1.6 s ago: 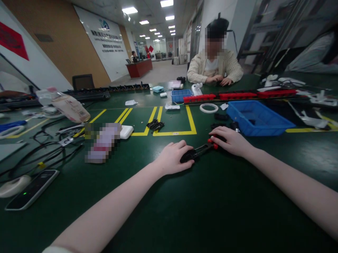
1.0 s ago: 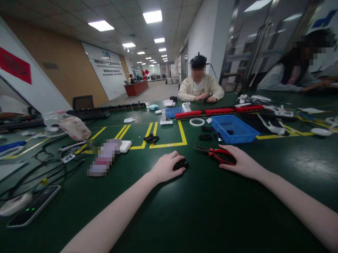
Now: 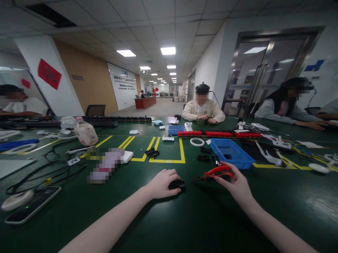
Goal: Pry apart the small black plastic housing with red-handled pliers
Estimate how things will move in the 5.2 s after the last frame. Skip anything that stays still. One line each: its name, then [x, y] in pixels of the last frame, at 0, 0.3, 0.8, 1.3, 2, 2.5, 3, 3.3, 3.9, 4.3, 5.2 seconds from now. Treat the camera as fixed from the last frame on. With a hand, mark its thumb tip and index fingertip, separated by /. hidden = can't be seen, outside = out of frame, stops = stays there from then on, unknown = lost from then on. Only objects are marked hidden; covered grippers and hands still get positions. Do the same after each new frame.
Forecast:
red-handled needle-nose pliers: [209, 176] [207, 176] [209, 177] [213, 176] [207, 189] [207, 189] [206, 190] [207, 191] [208, 191] [208, 190] [208, 193]
small black plastic housing: [177, 186] [177, 185] [177, 184] [179, 187] [183, 198] stops
left hand: [180, 192]/[182, 183] [180, 193]/[181, 183] [180, 192]/[182, 183] [184, 193]/[182, 186] [190, 208]/[188, 198] [190, 207]/[188, 198] [190, 207]/[188, 197] [190, 208]/[188, 196] [190, 209]/[189, 196] [190, 208]/[190, 196] [190, 208]/[190, 194]
right hand: [214, 175]/[220, 161] [214, 175]/[217, 167] [217, 173]/[217, 167] [224, 174]/[221, 170] [216, 179]/[214, 177] [214, 177]/[212, 178] [213, 177]/[212, 178] [215, 177]/[213, 178] [216, 178]/[214, 177] [214, 177]/[213, 177] [213, 183]/[213, 180]

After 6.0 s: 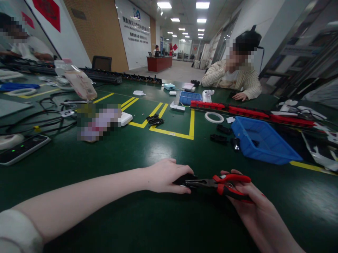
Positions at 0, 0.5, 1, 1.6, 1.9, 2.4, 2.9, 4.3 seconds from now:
left hand: [190, 195]/[191, 178] [190, 196]/[191, 179] [191, 195]/[191, 180] [188, 196]/[185, 182] [189, 193]/[182, 180] stops

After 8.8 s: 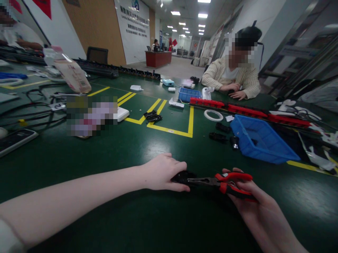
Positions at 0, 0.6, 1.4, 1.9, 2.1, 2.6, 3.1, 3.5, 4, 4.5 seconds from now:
right hand: [234, 178]/[234, 169] [234, 176]/[232, 169] [234, 175]/[233, 169] [231, 173]/[230, 169] [233, 171]/[231, 169] [235, 170]/[231, 168] [239, 169]/[231, 168] [231, 175]/[231, 168] [233, 177]/[232, 169] [230, 178]/[229, 169]

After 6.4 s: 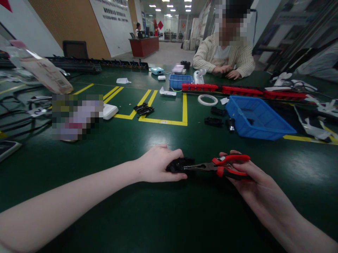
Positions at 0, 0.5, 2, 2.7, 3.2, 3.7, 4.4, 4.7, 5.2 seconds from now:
red-handled needle-nose pliers: [220, 167] [218, 167] [222, 166] [219, 166] [219, 163] [214, 169] [208, 176] [206, 172] [207, 172]
small black plastic housing: [180, 166] [181, 165] [181, 165] [183, 167] [180, 170] [178, 165] [178, 159] [178, 161] [178, 163]
left hand: [187, 179]/[179, 166] [187, 177]/[180, 165] [187, 177]/[180, 167] [189, 173]/[181, 168] [187, 176]/[182, 170] [183, 171]/[180, 163] [185, 164]/[176, 161] [185, 169]/[177, 162] [182, 172]/[176, 164]
right hand: [230, 160]/[231, 151] [233, 159]/[231, 150] [233, 157]/[231, 151] [234, 154]/[227, 155] [233, 153]/[230, 152] unknown

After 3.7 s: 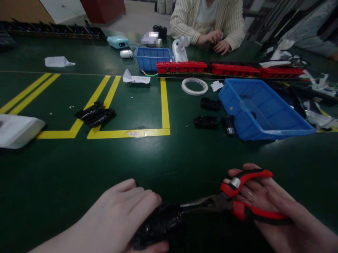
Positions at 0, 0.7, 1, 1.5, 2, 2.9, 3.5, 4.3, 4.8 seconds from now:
red-handled needle-nose pliers: [218, 221] [207, 221] [205, 227] [207, 228] [207, 228] [207, 228] [207, 228] [212, 190] [184, 163]
small black plastic housing: [159, 225] [155, 226] [157, 224] [159, 224] [156, 226] [155, 225] [141, 189] [146, 185] [153, 177]
black plastic shell piece: [206, 122] [206, 122] [206, 122] [203, 124] [205, 169] [200, 150] [204, 133] [199, 132] [199, 132]
left hand: [168, 242]/[163, 214] outside/[155, 216] outside/[156, 217] outside/[156, 219] outside/[157, 220] outside/[157, 218] [147, 207]/[144, 184] [152, 201]/[145, 180] [160, 195]/[150, 173]

